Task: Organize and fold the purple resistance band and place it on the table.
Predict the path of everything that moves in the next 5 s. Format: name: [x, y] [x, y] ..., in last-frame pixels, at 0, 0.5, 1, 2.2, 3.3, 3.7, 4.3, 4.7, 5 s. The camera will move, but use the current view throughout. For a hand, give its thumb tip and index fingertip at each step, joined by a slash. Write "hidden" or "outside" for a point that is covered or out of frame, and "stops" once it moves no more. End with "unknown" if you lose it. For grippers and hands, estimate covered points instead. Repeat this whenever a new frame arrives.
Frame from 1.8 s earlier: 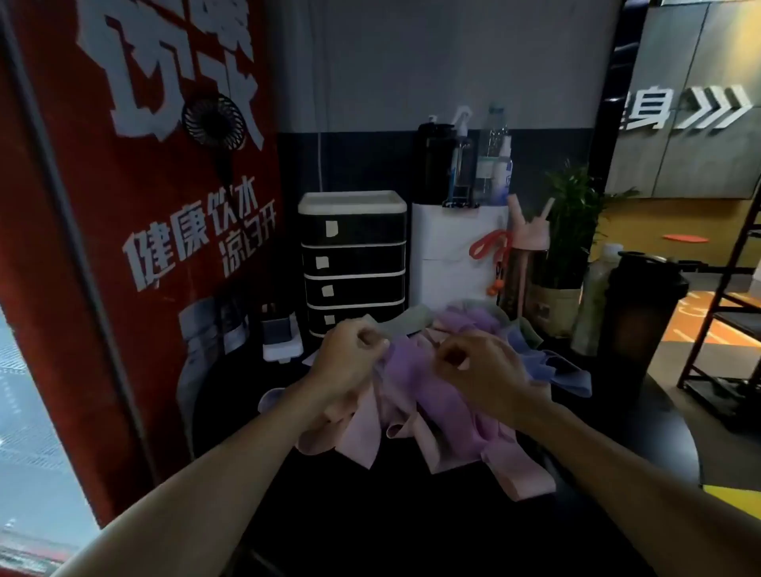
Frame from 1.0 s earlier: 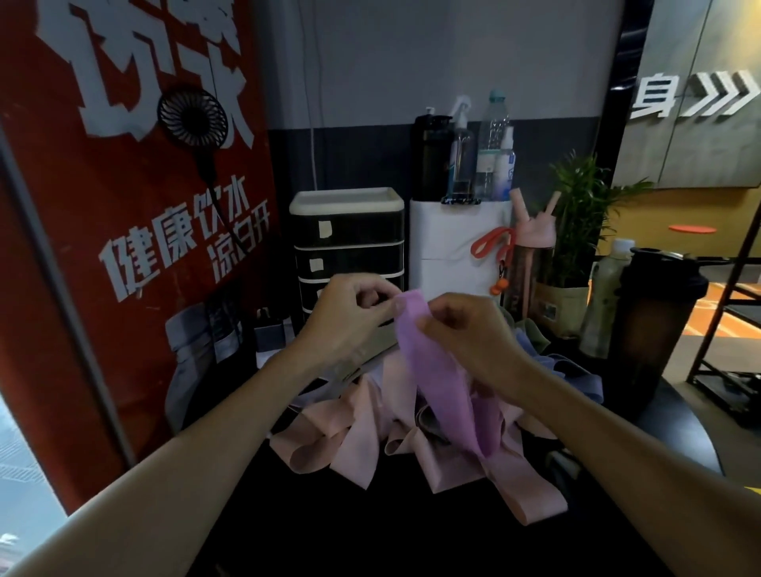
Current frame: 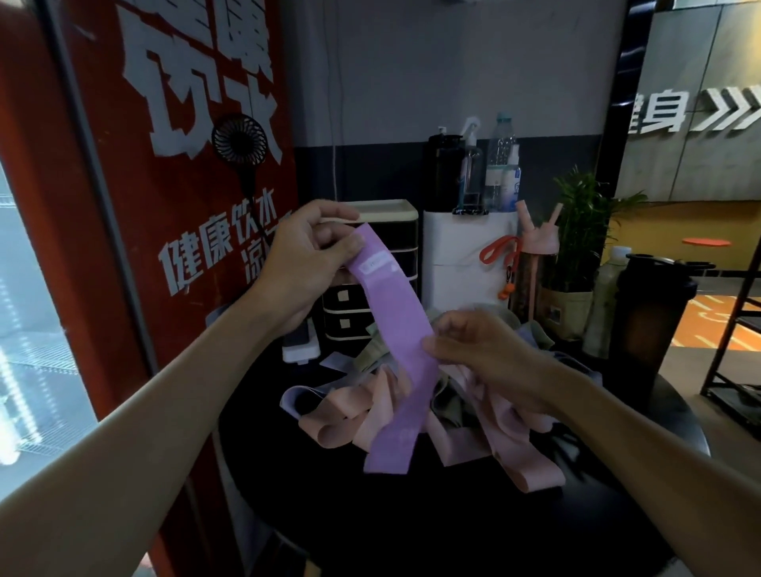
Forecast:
purple resistance band: [407, 339] [393, 374] [431, 492] [477, 502] [468, 505] stops
purple resistance band: [478, 322] [478, 322] [478, 322] [478, 322] [470, 316] [479, 274] [428, 298] [399, 325] [386, 327]
left hand: [359, 239]/[359, 221] [319, 282]/[325, 280] [316, 456]/[331, 451] [405, 502]/[413, 500] [469, 335]/[464, 336] [469, 264]/[472, 257] [413, 209]/[421, 225] [361, 228]/[375, 226] [355, 222]/[367, 226]
right hand: [423, 342]/[428, 354] [436, 427]/[441, 438] [522, 490]/[508, 482] [558, 496]/[570, 497] [482, 311]/[482, 322] [490, 240]/[485, 243] [437, 237]/[411, 221] [401, 280]/[395, 274] [392, 273]/[394, 277]

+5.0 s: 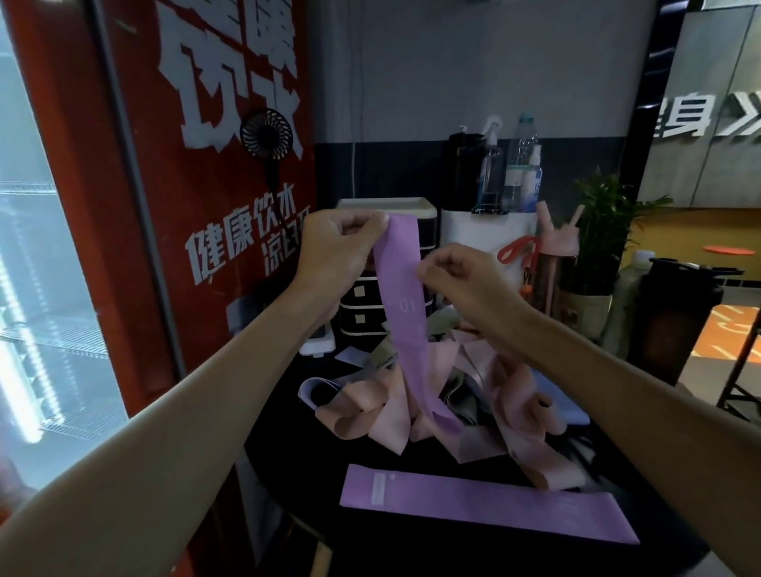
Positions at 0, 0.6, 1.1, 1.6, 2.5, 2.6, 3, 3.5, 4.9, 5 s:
purple resistance band: [408, 321] [392, 333] [393, 334] [394, 359] [440, 378] [440, 378] [440, 369] [438, 356] [488, 509] [485, 508]
left hand: [380, 216]/[393, 221] [371, 225]/[382, 227] [380, 226]/[388, 228] [342, 260]/[350, 251] [441, 294]/[448, 272] [439, 293]/[450, 275] [424, 265]/[430, 270] [433, 240]/[438, 247] [360, 470]/[369, 456] [360, 477]/[369, 459]
right hand: [416, 268]/[418, 272] [413, 319]/[420, 312] [404, 342]/[409, 334] [441, 314]/[444, 322] [445, 278]/[450, 280] [444, 276]/[451, 284] [445, 286]/[443, 288] [427, 318]/[433, 296] [608, 497]/[603, 497] [606, 499]/[602, 494]

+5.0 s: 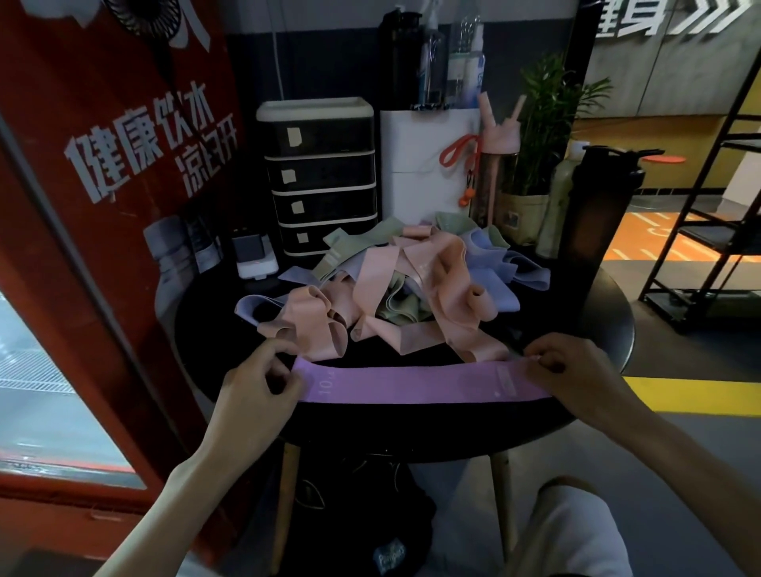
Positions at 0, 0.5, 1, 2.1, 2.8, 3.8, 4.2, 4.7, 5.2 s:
left hand: [302, 375]/[307, 356] [304, 380]/[310, 363] [301, 383]/[311, 372] [294, 379]/[303, 373] [359, 325]/[360, 324] [421, 252]/[422, 229] [415, 267]/[408, 243] [414, 267]/[407, 246] [394, 190]/[390, 170]
right hand: [526, 366]/[523, 362] [526, 375]/[518, 351] [520, 374]/[522, 358] [520, 364]/[521, 354] [488, 323]/[493, 327] [415, 222]/[419, 228] [395, 225]/[403, 224] [397, 237]/[394, 236] [417, 131]/[405, 142]

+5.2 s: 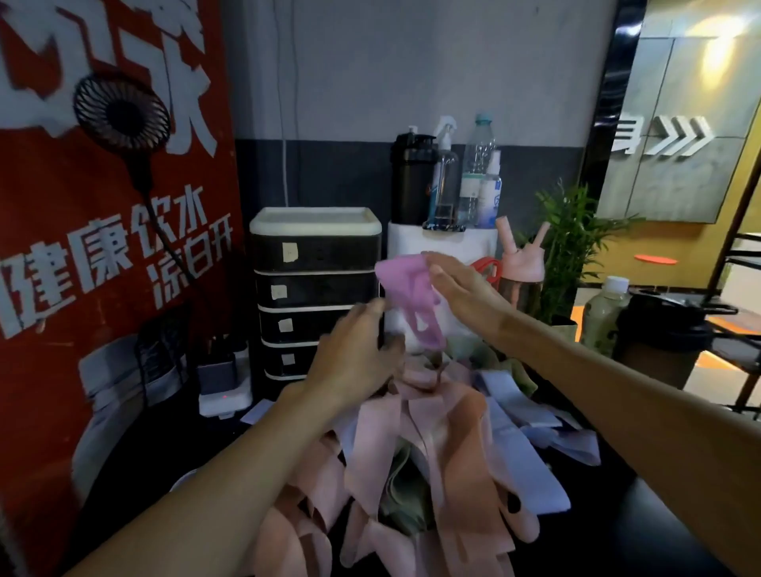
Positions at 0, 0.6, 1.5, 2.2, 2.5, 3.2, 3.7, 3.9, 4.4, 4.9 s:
purple resistance band: [411, 292] [418, 356] [385, 446] [368, 451] [361, 454] [392, 471] [391, 450] [389, 445] [382, 441] [391, 439]
left hand: [403, 333]/[398, 305] [396, 298]/[400, 269] [377, 304]/[386, 296] [345, 265]/[346, 278] [301, 311]/[300, 335] [396, 332]/[429, 356] [393, 337]/[404, 342] [399, 341]/[401, 351] [387, 326]/[394, 319] [393, 312]/[362, 273]
right hand: [434, 268]/[419, 274] [439, 299]/[409, 261] [398, 357]/[411, 328] [371, 410]/[382, 390] [418, 370]/[416, 352] [409, 355]/[394, 297] [409, 358]/[422, 383] [424, 341]/[418, 349] [423, 315]/[414, 294] [426, 333]/[414, 287]

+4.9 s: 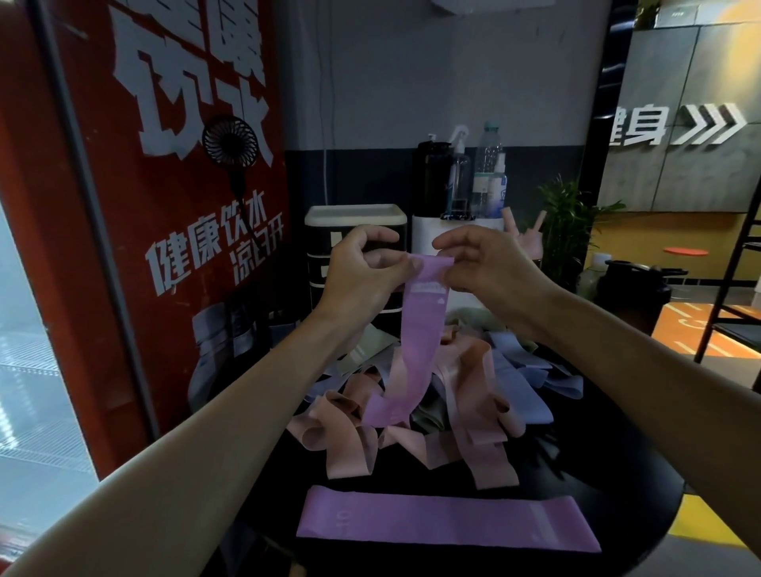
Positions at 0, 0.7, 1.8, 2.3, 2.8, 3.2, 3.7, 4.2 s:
purple resistance band: [419, 339] [429, 331] [441, 436] [443, 508] [440, 506] [438, 509] stops
left hand: [418, 260]/[399, 239] [433, 305]/[440, 310] [346, 435]/[344, 414] [323, 486]/[315, 471] [327, 484]/[327, 459] [325, 490]/[322, 471] [338, 549]/[336, 495] [343, 511]/[343, 480]
right hand: [439, 275]/[431, 246] [445, 236]/[443, 244] [563, 402]/[563, 390] [571, 494]/[571, 488] [571, 503]/[574, 492] [570, 510]/[567, 502] [562, 549]/[547, 515] [553, 531]/[550, 526]

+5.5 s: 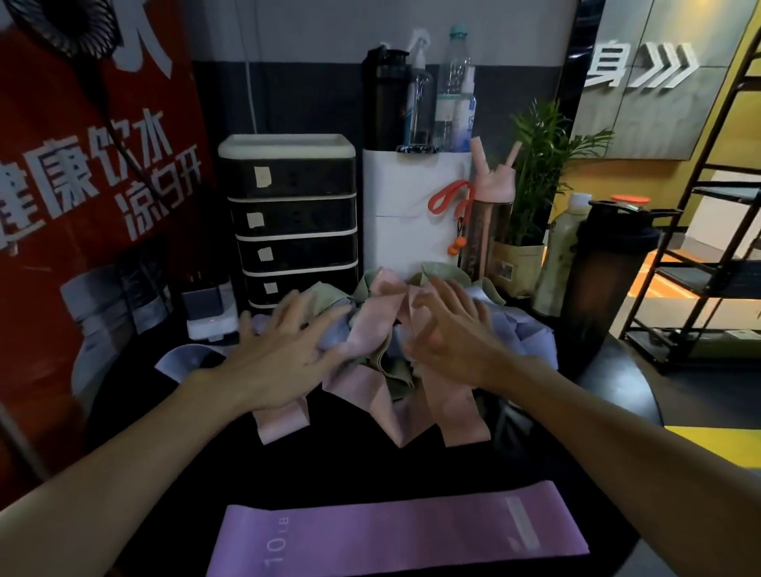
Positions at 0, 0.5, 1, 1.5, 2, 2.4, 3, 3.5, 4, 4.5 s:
purple resistance band: hidden hidden hidden hidden hidden hidden [396, 249] [376, 224] [371, 304] [385, 340]
left hand: [344, 342]/[351, 303] [410, 332]/[424, 310] [410, 322]/[410, 320] [387, 306]/[377, 326] [383, 321]/[392, 333] [384, 320]/[390, 336] [370, 321]/[380, 323] [349, 211]/[349, 202] [343, 216]/[359, 240] [381, 261]/[404, 279]
right hand: [403, 344]/[407, 291] [438, 305]/[425, 284] [424, 301]/[424, 311] [407, 314]/[405, 293] [396, 287]/[404, 287] [391, 276]/[391, 293] [401, 227]/[394, 249] [416, 145]/[384, 175] [400, 240]/[385, 246] [428, 292]/[411, 267]

